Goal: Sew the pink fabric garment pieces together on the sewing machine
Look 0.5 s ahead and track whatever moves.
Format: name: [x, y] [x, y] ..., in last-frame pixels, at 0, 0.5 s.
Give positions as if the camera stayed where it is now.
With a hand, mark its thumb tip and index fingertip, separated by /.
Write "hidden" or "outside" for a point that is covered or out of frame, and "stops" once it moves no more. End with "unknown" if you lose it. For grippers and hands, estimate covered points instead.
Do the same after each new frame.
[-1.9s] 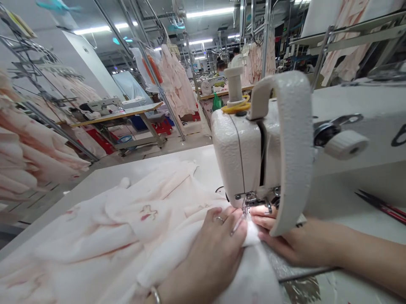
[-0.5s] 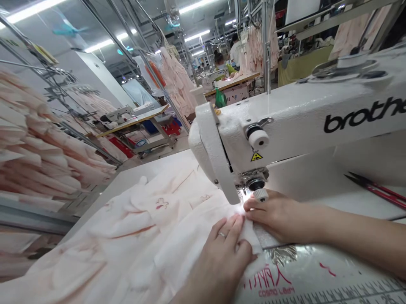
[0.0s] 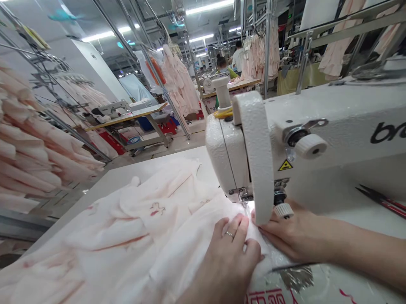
right hand: [268, 233]/[264, 237] [280, 253]/[261, 252]

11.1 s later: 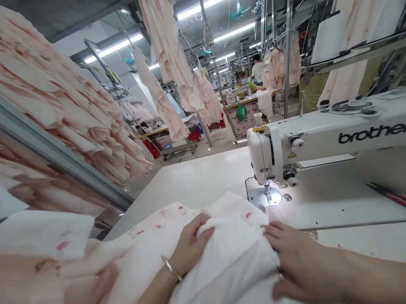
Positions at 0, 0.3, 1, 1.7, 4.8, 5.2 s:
pale pink printed fleece garment: [184, 258] [203, 258] [230, 262] [243, 250] [211, 196] [211, 195]
left hand: [211, 227]/[209, 231] [242, 222]/[227, 227] [274, 226]/[264, 217] [269, 182]/[258, 194] [257, 190]/[261, 191] [254, 185]/[256, 188]
right hand: [271, 295]/[264, 266] outside [339, 229]/[322, 217] [386, 281]/[345, 256] unknown

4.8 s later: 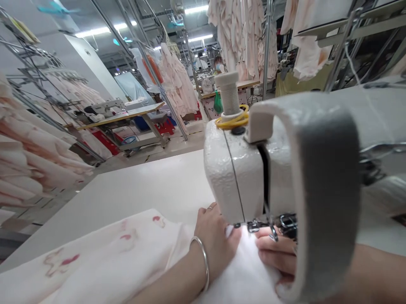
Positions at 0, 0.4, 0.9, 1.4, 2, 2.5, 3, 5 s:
pale pink printed fleece garment: [146, 258] [139, 263] outside outside outside outside [137, 282] [147, 272]
left hand: [235, 226]/[241, 225] [230, 217]/[233, 223] outside [246, 281]/[240, 282] outside outside [259, 288]/[264, 262] [268, 301]/[265, 302]

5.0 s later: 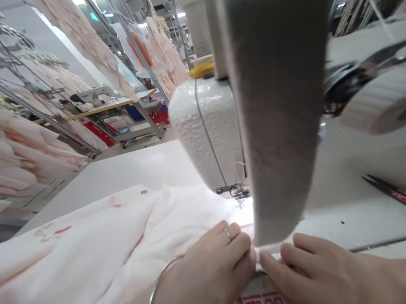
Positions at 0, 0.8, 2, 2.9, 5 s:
pale pink printed fleece garment: [133, 245] [106, 286] outside [115, 246] [87, 291]
left hand: [253, 265]/[251, 267] [249, 272]/[251, 286] [241, 289]/[258, 271] [224, 245]/[243, 234] [225, 217]/[239, 214]

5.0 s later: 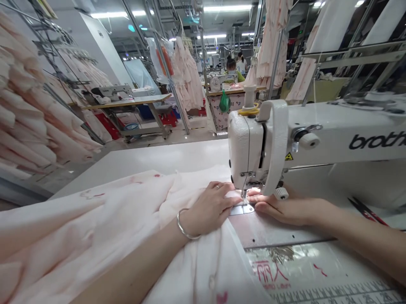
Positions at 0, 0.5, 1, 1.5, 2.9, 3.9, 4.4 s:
pale pink printed fleece garment: [140, 232] outside outside [117, 301] [154, 301] outside outside
left hand: [232, 203]/[242, 204] [207, 190]/[213, 187] outside unknown
right hand: [255, 206]/[257, 208] [264, 279]/[270, 284] [272, 286]/[293, 288] [298, 278]/[303, 274] [338, 297]/[322, 297] outside outside

